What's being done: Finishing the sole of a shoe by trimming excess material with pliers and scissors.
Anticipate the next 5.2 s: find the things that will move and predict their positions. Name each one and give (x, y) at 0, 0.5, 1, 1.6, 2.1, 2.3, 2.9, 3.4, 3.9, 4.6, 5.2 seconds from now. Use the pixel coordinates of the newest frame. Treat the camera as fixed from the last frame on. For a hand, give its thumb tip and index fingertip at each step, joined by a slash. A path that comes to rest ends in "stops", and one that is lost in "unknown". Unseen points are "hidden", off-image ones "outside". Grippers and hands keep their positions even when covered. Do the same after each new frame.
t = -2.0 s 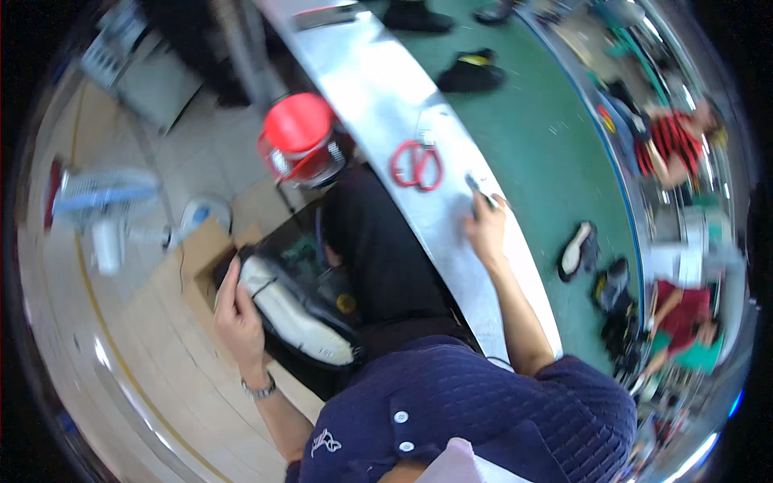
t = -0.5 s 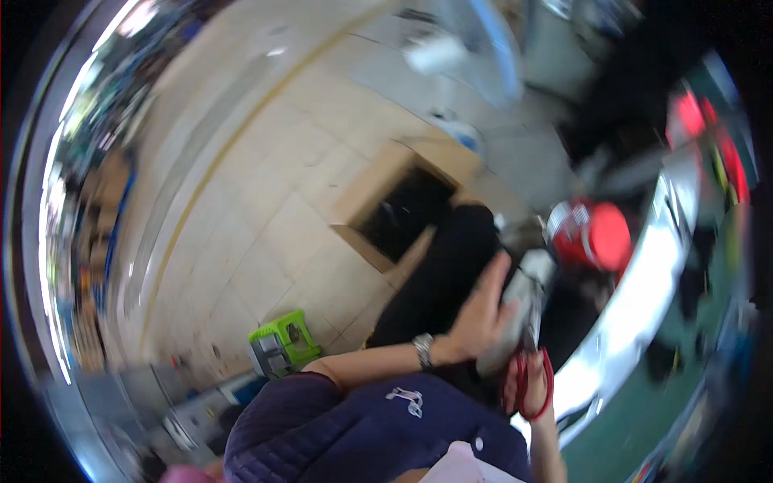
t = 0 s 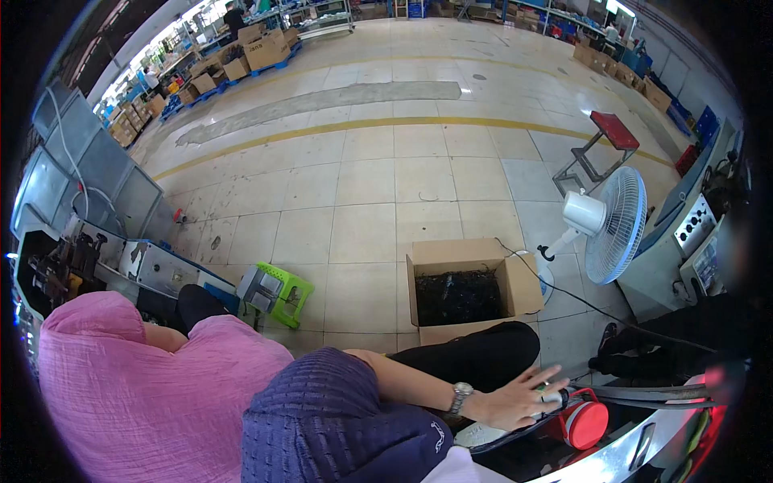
black ankle boot with white insole: (507, 425) (503, 419) (496, 407) (523, 435) (542, 422) (531, 418) (528, 428) (530, 426) (538, 429) stops
green-handled lasting pliers: hidden hidden hidden outside outside (535, 482) (567, 478) (566, 474) (568, 465) (554, 456) (557, 441)
red-handled scissors: (508, 481) outside outside stops
left hand: (531, 421)/(558, 400) (523, 418)/(530, 413) (507, 298)/(510, 273) (537, 453)/(553, 450) (582, 424)/(582, 412) (518, 442)/(562, 434) (517, 444)/(554, 442) (525, 444)/(558, 437) (534, 449)/(558, 440) (535, 432)/(558, 427) (538, 414)/(560, 409)
right hand: outside outside outside outside outside/(543, 481) (532, 476)/(550, 459) (558, 474)/(583, 471) (558, 470)/(580, 464) (554, 471)/(583, 458) (546, 461)/(581, 446) (546, 449)/(581, 432)

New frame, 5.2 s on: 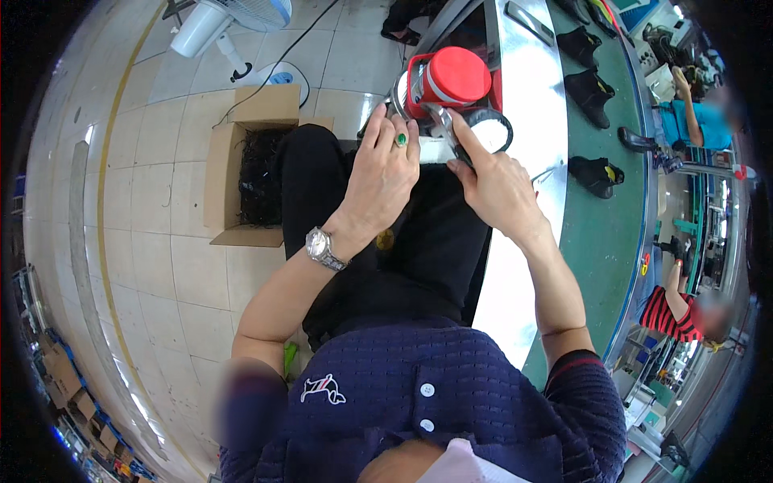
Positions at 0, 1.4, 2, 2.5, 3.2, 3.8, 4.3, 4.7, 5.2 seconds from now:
black ankle boot with white insole: (432, 142) (390, 201) (395, 201) (388, 201) (391, 200) (391, 201) (388, 199) (389, 197) (378, 201)
green-handled lasting pliers: (457, 142) (411, 223) (407, 145) (394, 171) (422, 230) (390, 217) (364, 292) (383, 267) (404, 137)
left hand: (403, 157)/(409, 124) (362, 227)/(360, 203) (388, 182)/(382, 153) (387, 201)/(374, 159) (347, 215)/(371, 186) (384, 232)/(368, 188) (392, 273)/(352, 176) (394, 283)/(363, 194) (388, 187)/(378, 157)
right hand: (461, 160)/(460, 107) (429, 240)/(384, 202) (414, 175)/(365, 130) (411, 185)/(363, 144) (454, 232)/(379, 241) (402, 227)/(349, 199) (412, 277)/(339, 277) (429, 266)/(361, 247) (417, 153)/(380, 116)

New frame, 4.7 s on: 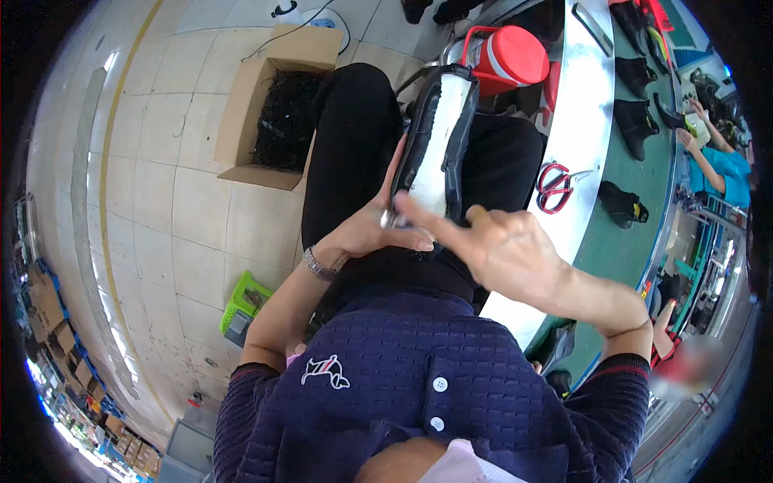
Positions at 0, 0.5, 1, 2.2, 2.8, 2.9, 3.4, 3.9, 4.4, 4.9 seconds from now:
black ankle boot with white insole: (435, 155) (418, 156) (427, 161) (420, 215) (414, 179) (414, 179) (426, 205) (422, 225) (435, 203) (426, 204)
green-handled lasting pliers: (423, 226) (469, 95) (528, 217) (471, 275) (462, 219) (456, 214) (483, 263) (472, 270) (499, 260) (536, 235)
left hand: (425, 246)/(405, 146) (440, 141)/(427, 111) (420, 240)/(422, 134) (448, 182)/(441, 180) (419, 125)/(432, 143) (420, 125)/(433, 143) (449, 170)/(443, 176) (455, 201)/(445, 196) (463, 169)/(452, 175) (425, 157)/(442, 157)
right hand: (469, 234)/(405, 198) (477, 114)/(449, 66) (529, 217)/(516, 210) (450, 257)/(472, 297) (439, 239)/(452, 221) (425, 235)/(442, 203) (482, 234)/(467, 267) (452, 263)/(477, 289) (495, 244)/(491, 268) (522, 240)/(535, 217)

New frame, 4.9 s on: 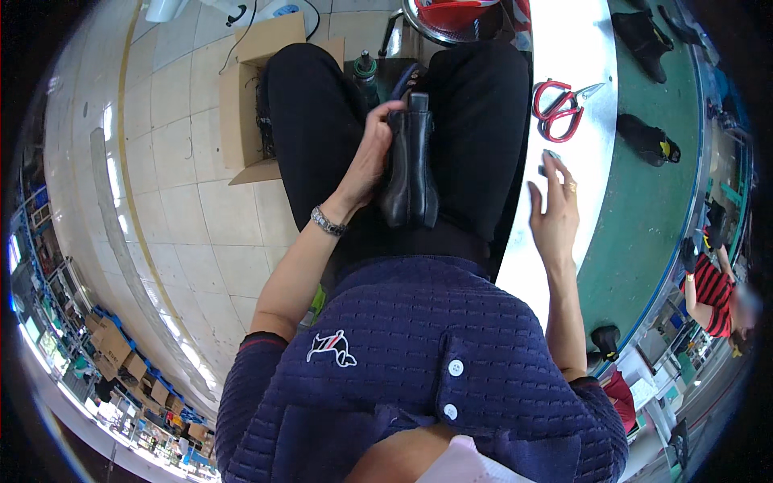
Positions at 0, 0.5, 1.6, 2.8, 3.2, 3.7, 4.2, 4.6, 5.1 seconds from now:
black ankle boot with white insole: (409, 165) (473, 117) (630, 241) (630, 241) (630, 241) (630, 241) hidden hidden hidden
black ankle boot with white insole: (647, 140) (647, 140) (671, 198) (356, 131) (393, 122) (402, 127) (410, 123) (405, 122) (392, 123)
green-handled lasting pliers: (551, 175) (581, 212) (581, 212) (557, 212) (459, 94) (391, 42) (371, 3) outside outside
thin black strip: hidden hidden hidden (346, 93) (389, 80) (394, 82) (393, 82) (387, 79) (379, 75)
left hand: (379, 119)/(411, 111) (437, 81)/(473, 82) (493, 180)/(503, 133) (354, 113)/(350, 100) (372, 75)/(351, 56) (370, 39)/(376, 21) (376, 31)/(383, 22) (370, 41)/(375, 19) (375, 50)/(377, 15)
right hand: (534, 183)/(544, 155) (513, 230)/(562, 142) (709, 214)/(698, 223) (551, 198)/(556, 184) (486, 148)/(473, 84) (440, 95)/(432, 47) (471, 73)/(437, 24) (443, 40)/outside (431, 63)/outside

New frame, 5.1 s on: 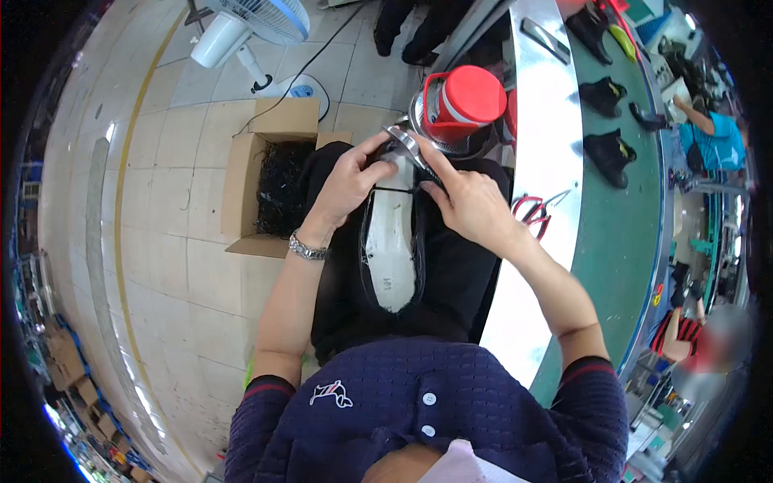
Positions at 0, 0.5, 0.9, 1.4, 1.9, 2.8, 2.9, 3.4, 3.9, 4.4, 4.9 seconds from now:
black ankle boot with white insole: (393, 227) (389, 230) (389, 230) (389, 230) (395, 223) (400, 227) (400, 227) (440, 190) (436, 147) (443, 175) (433, 172)
green-handled lasting pliers: (425, 163) (544, 274) (546, 291) (546, 291) (546, 291) (546, 291) (546, 291) (557, 270) (572, 230) (548, 221) (555, 186)
red-handled scissors: (535, 213) (535, 213) (531, 210) (535, 253) (429, 273) (541, 210) (540, 208) (541, 200) stops
thin black strip: (393, 190) (390, 194) (390, 194) (390, 194) (392, 189) (251, 173) (255, 163) hidden hidden hidden hidden
left hand: (392, 168)/(395, 133) (592, 404)/(623, 419) (599, 406)/(637, 407) (375, 227)/(341, 179) (384, 229)/(364, 196) (248, 171)/(238, 159) (248, 176)/(236, 161) (469, 201)/(470, 166) (454, 99)/(430, 105) (446, 203)/(462, 152) (445, 198)/(458, 155)
right hand: (434, 185)/(425, 131) (530, 282)/(555, 267) (523, 211)/(538, 210) (527, 266)/(524, 264) (437, 271)/(428, 300) (534, 218)/(547, 212) (532, 218)/(547, 210) (540, 273)/(557, 269) (517, 209)/(518, 167) (495, 215)/(499, 175) (506, 178)/(511, 137)

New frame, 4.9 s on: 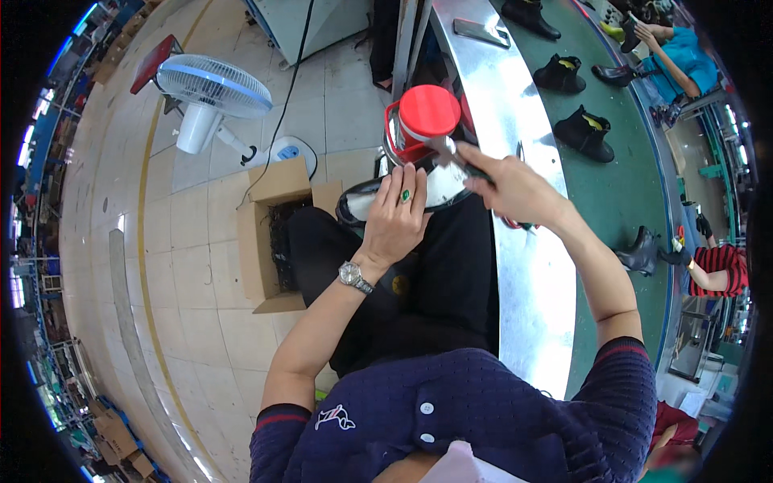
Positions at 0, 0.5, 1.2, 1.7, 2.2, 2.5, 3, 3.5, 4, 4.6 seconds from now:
black ankle boot with white insole: (408, 193) (409, 191) (413, 180) (410, 178) (408, 176) (404, 182) (370, 246) (384, 248) stops
green-handled lasting pliers: (469, 169) (449, 175) (404, 172) (375, 179) (374, 191) (363, 189) (313, 242) (310, 282) (333, 282) (247, 270)
left hand: (426, 213)/(422, 171) (431, 206)/(424, 168) (431, 197)/(423, 169) (404, 206)/(393, 171) (398, 208)/(377, 172) (387, 216)/(358, 164) (349, 270)/(341, 258) (363, 277)/(355, 267) (354, 233)/(367, 214) (365, 233)/(363, 208)
right hand: (470, 178)/(464, 138) (466, 175)/(456, 140) (453, 185)/(445, 142) (433, 189)/(418, 145) (423, 191)/(411, 148) (420, 176)/(407, 142) (409, 251)/(391, 202) (410, 264)/(373, 245) (417, 281)/(374, 251) (385, 208)/(341, 187)

